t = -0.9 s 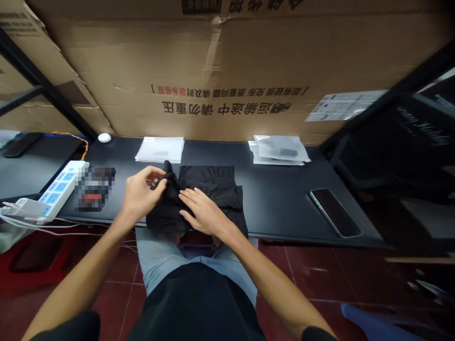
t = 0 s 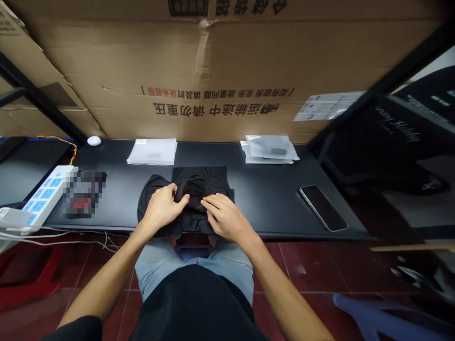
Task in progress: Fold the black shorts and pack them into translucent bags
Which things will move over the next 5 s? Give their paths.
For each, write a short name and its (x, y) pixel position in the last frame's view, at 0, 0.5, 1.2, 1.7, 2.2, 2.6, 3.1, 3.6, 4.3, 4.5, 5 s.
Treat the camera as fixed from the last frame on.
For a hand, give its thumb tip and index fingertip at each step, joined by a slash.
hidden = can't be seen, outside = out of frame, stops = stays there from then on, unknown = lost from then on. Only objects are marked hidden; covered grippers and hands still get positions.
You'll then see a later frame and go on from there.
black shorts: (197, 195) (215, 196) (207, 192) (201, 191) (204, 193) (207, 190) (198, 204) (201, 196) hidden hidden hidden
translucent bag: (153, 151) (153, 151) (153, 151) (153, 151) (154, 151) (160, 153) (193, 179) (196, 176) (195, 178) (193, 179) (189, 179)
left hand: (187, 194)/(175, 199) (218, 209)/(213, 206) (206, 190)/(199, 193) (176, 165)/(172, 169) (146, 158)/(144, 156) (150, 160)/(153, 157) (178, 189)/(188, 187) (188, 189)/(187, 194) (182, 194)/(174, 203) (184, 192)/(172, 202) (172, 185)/(161, 197)
right hand: (209, 211)/(197, 202) (226, 203)/(215, 196) (222, 205)/(209, 190) (212, 193)/(196, 188) (219, 199)/(198, 180) (219, 191)/(200, 177) (200, 207)/(184, 208) (204, 189)/(200, 175) (185, 201)/(183, 197) (183, 201)/(184, 202) (207, 188)/(209, 192)

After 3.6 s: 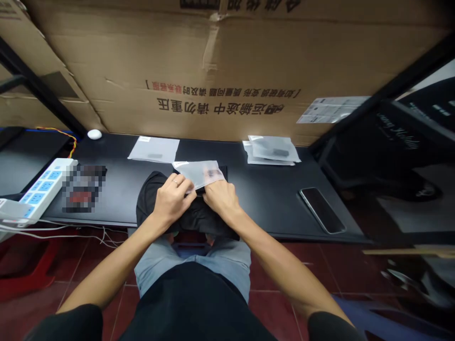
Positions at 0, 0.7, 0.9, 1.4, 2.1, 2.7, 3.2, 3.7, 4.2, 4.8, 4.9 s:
black shorts: (189, 212) (189, 212) (189, 212) (189, 212) (189, 212) (189, 212) (188, 202) (191, 198) (194, 196) stops
translucent bag: (199, 174) (198, 176) (197, 177) (193, 176) (242, 153) (276, 141) stops
left hand: (190, 186)/(189, 191) (184, 191)/(175, 200) (186, 190)/(173, 199) (174, 182)/(163, 194) (195, 202)/(199, 189) (188, 204)/(194, 188) (182, 166)/(182, 164) (178, 184)/(179, 185) (164, 233)/(175, 208) (157, 182)/(152, 181) (156, 183)/(146, 178)
right hand: (206, 188)/(201, 173) (186, 199)/(184, 194) (185, 198)/(185, 200) (209, 187)/(210, 191) (265, 152)/(254, 133) (273, 157)/(274, 141) (217, 169)/(219, 165) (236, 179)/(229, 177) (234, 234)/(221, 199) (233, 186)/(239, 186) (235, 183)/(240, 176)

